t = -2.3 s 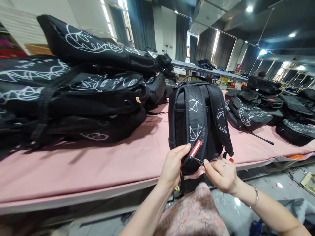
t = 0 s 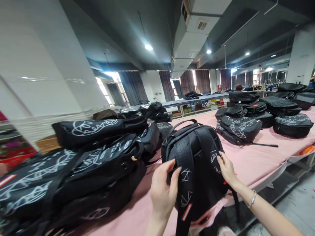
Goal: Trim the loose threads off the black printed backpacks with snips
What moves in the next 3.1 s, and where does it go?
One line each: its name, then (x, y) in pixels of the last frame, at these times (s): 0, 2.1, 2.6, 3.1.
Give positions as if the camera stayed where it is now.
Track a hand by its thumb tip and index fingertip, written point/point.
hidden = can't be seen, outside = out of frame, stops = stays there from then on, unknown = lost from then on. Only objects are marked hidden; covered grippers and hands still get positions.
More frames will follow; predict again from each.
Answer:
black printed backpack with red strap label: (195, 170) (191, 164) (191, 163) (201, 150)
thread snips: (220, 158) (223, 149) hidden hidden
left hand: (178, 171)/(174, 162) (169, 177)/(169, 172) (163, 164)/(160, 154) (188, 151)/(187, 140)
right hand: (218, 157)/(215, 153) (219, 150)/(218, 143) (200, 178)/(200, 171) unknown

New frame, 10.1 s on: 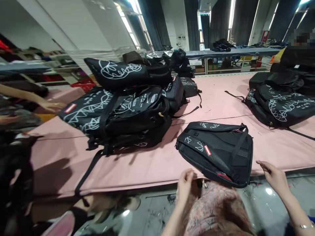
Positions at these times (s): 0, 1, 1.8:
black printed backpack with red strap label: (217, 151) (222, 137) (221, 138)
thread snips: (263, 167) (256, 161) (227, 172)
left hand: (193, 173)/(193, 171) (195, 160)/(196, 157) (202, 154)/(203, 156)
right hand: (264, 169)/(256, 162) (250, 158)/(249, 155) (225, 174)/(225, 169)

